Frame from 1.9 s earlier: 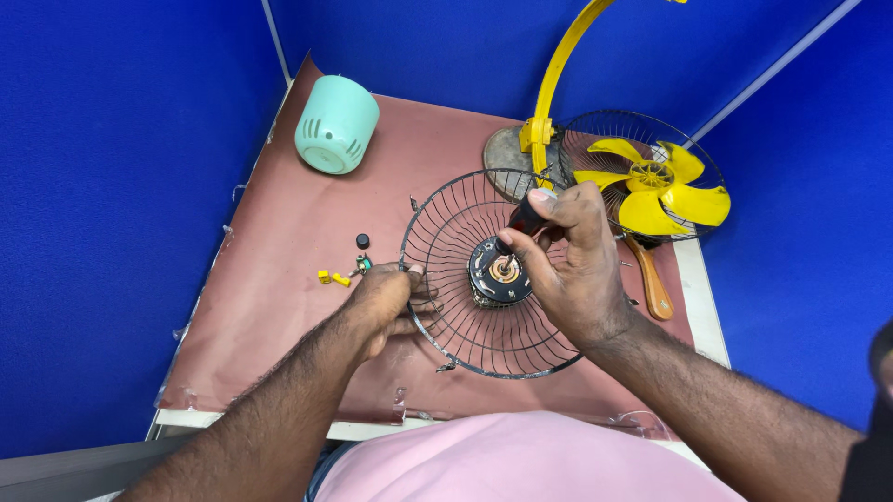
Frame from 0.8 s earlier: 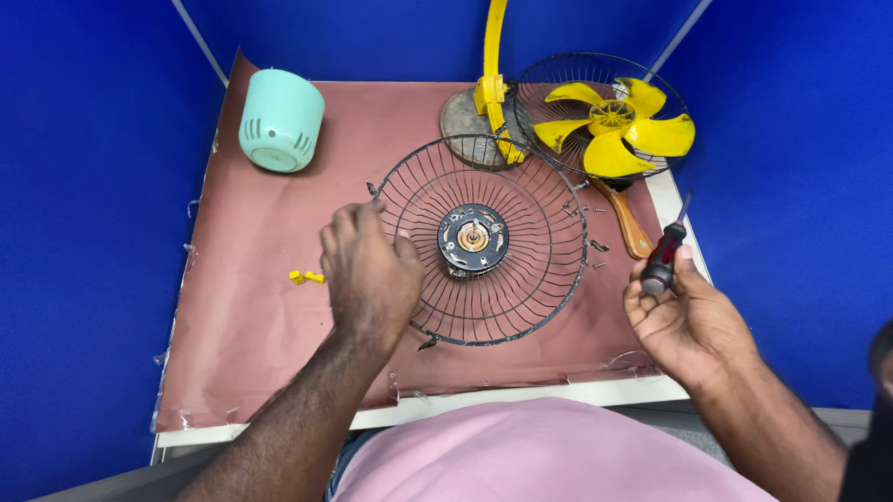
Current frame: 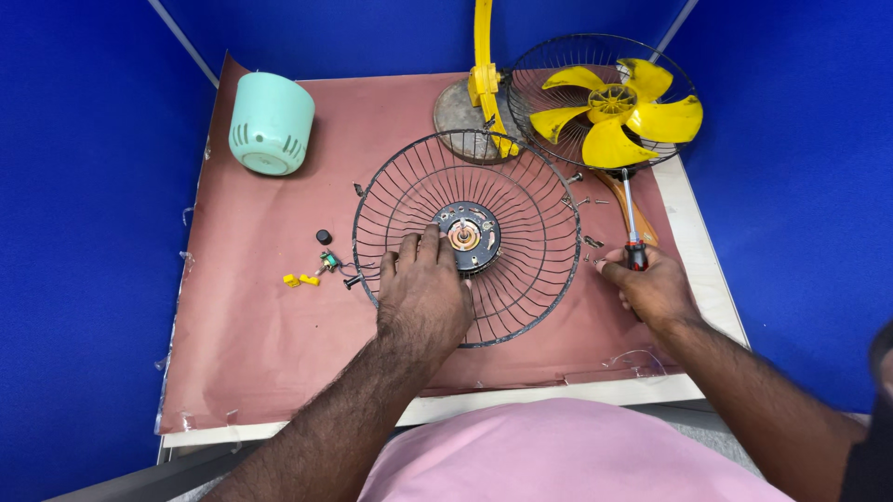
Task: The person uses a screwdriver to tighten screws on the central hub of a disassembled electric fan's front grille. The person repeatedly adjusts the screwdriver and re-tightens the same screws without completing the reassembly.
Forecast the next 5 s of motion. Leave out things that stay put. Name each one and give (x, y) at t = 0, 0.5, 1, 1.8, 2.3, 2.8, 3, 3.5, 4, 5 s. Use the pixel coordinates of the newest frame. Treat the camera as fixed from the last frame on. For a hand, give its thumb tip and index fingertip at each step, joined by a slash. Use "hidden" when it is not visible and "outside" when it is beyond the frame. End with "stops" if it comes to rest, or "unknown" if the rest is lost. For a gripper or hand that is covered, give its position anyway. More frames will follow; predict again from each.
red and black screwdriver: (635, 251) (623, 246) (611, 251) (672, 232) (683, 222) (585, 267) (566, 277) (577, 287) (580, 286) (569, 286)
black wire fan grille with motor hub: (466, 237) (469, 237) (470, 237) (467, 237) (486, 242) stops
small metal screw: (594, 264) hidden hidden (644, 202) (654, 184) (542, 260) (496, 253) (482, 240) (485, 240) (496, 259)
left hand: (464, 285)/(437, 236) (457, 288)/(438, 239) (463, 282)/(441, 236) (460, 275)/(438, 231) (523, 229)/(509, 209) (531, 264)/(542, 265) (486, 254)/(494, 260) (467, 240)/(480, 235) (469, 237)/(484, 241) (482, 259)/(500, 260)
right hand: (599, 265)/(611, 266) (588, 262)/(604, 263) (583, 266)/(599, 268) (653, 203)/(643, 213) (668, 184)/(651, 202) (555, 257)/(551, 270) (548, 282)/(555, 286) (590, 318)/(595, 286) (591, 315)/(603, 291) (583, 321)/(588, 268)

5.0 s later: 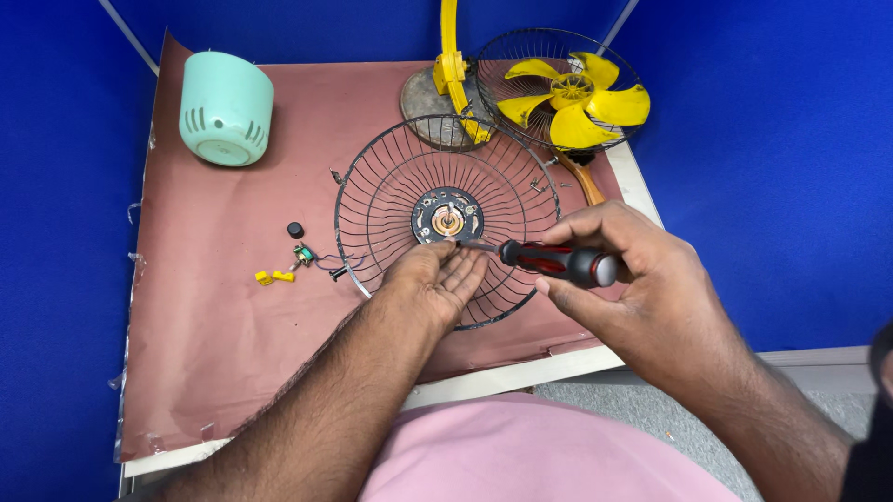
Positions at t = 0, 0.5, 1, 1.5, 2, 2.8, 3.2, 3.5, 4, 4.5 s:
red and black screwdriver: (532, 257) (511, 265) (506, 258) (502, 257) (508, 247) (550, 184) (546, 154) (548, 142) (534, 130) (524, 131)
small metal screw: (458, 243) (464, 244) (464, 246) (465, 245) (470, 239) (481, 226) (478, 219) (477, 208) stops
left hand: (444, 243)/(462, 243) (453, 246)/(469, 244) (452, 248)/(468, 247) (452, 247)/(467, 248) (463, 243)/(478, 247) (468, 255)/(442, 197) (452, 255)/(432, 204) (456, 258)/(425, 205) stops
right hand: (547, 290)/(549, 239) (521, 301)/(516, 255) (519, 296)/(509, 249) (507, 291)/(501, 252) (509, 281)/(511, 239) (558, 192)/(585, 139) (560, 151)/(603, 84) (568, 131)/(614, 82) (545, 116)/(586, 68) (534, 124)/(563, 72)

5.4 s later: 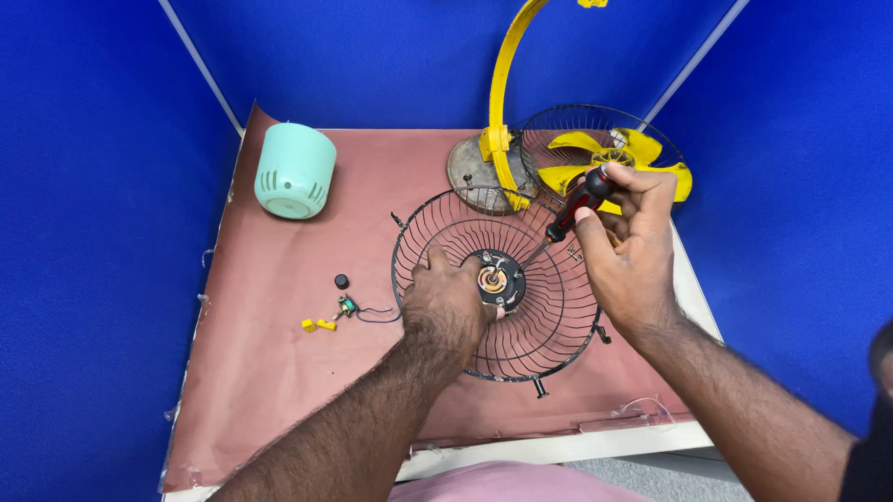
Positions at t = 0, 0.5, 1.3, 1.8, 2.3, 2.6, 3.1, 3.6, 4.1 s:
left hand: (504, 318)/(469, 271) (498, 317)/(468, 272) (501, 316)/(468, 268) (501, 315)/(467, 267) (497, 324)/(467, 271) stops
right hand: (585, 215)/(617, 176) (592, 214)/(621, 175) (598, 219)/(623, 173) (601, 218)/(628, 173) (596, 216)/(624, 171) (582, 221)/(611, 178) (602, 228)/(627, 185) (593, 229)/(629, 188) (603, 230)/(628, 183)

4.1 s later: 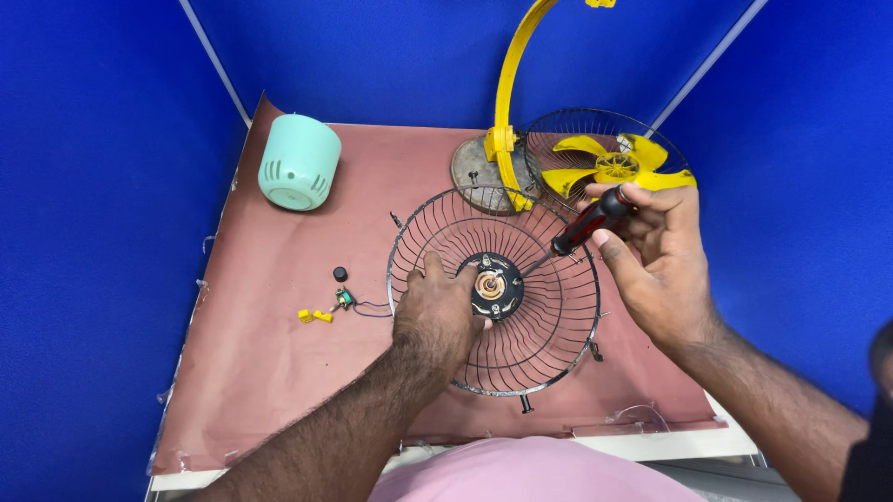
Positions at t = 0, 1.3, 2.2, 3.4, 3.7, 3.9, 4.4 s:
right hand: (601, 238)/(627, 192) (578, 236)/(617, 194) (583, 237)/(614, 192) (594, 232)/(632, 192) (589, 229)/(634, 192) (598, 229)/(622, 186) (598, 242)/(581, 193)

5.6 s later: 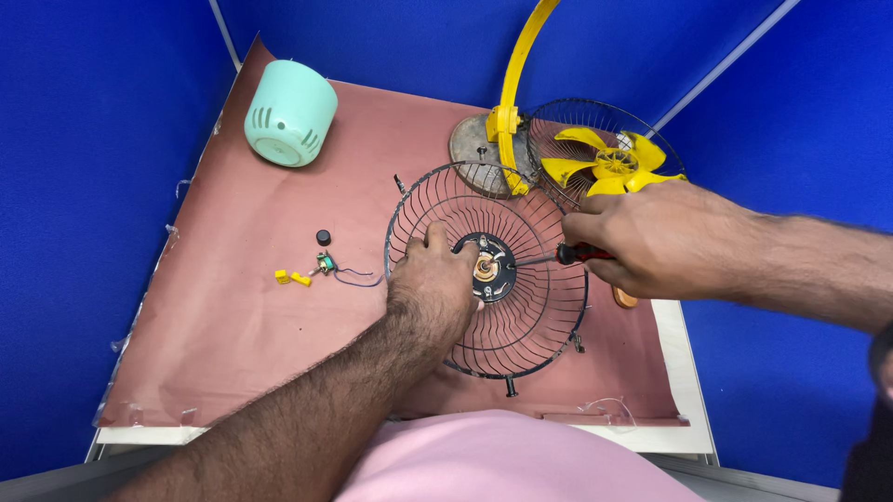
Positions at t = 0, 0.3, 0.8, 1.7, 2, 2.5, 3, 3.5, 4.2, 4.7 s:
red and black screwdriver: (579, 252) (583, 252) (572, 258) (559, 234) (567, 229) (570, 225) (571, 200) (569, 201) (577, 208) (571, 218)
right hand: (595, 266)/(596, 247) (582, 251)/(602, 258) (601, 276)/(585, 252) (558, 219)/(579, 219) (572, 237)/(593, 204) (573, 197)/(606, 210) (599, 190)/(589, 149) (584, 183)/(626, 158) (603, 207)/(648, 172) (582, 214)/(630, 192)

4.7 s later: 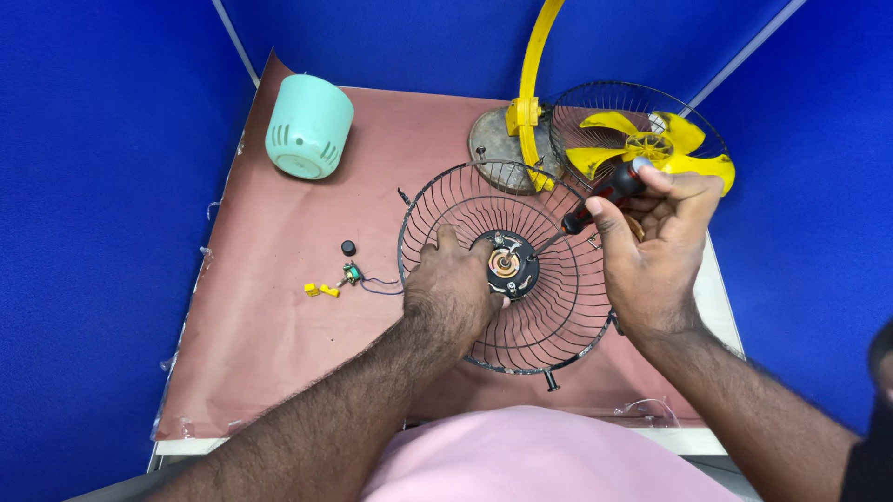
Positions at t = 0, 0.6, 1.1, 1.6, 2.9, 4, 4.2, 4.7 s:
red and black screwdriver: (587, 211) (591, 205) (587, 213) (581, 200) (591, 209) (644, 281) (652, 299) (661, 299)
left hand: (502, 308)/(477, 252) (503, 307)/(481, 251) (501, 309)/(479, 254) (501, 308)/(478, 251) (497, 311)/(482, 251) (486, 285)/(479, 288) (498, 276)/(484, 286) (404, 273)/(403, 278)
right hand: (598, 205)/(649, 179) (617, 199)/(651, 160) (593, 207)/(642, 172) (601, 193)/(632, 152) (590, 192)/(641, 156) (648, 298)/(627, 289) (638, 305)/(627, 305) (618, 297)/(633, 300)

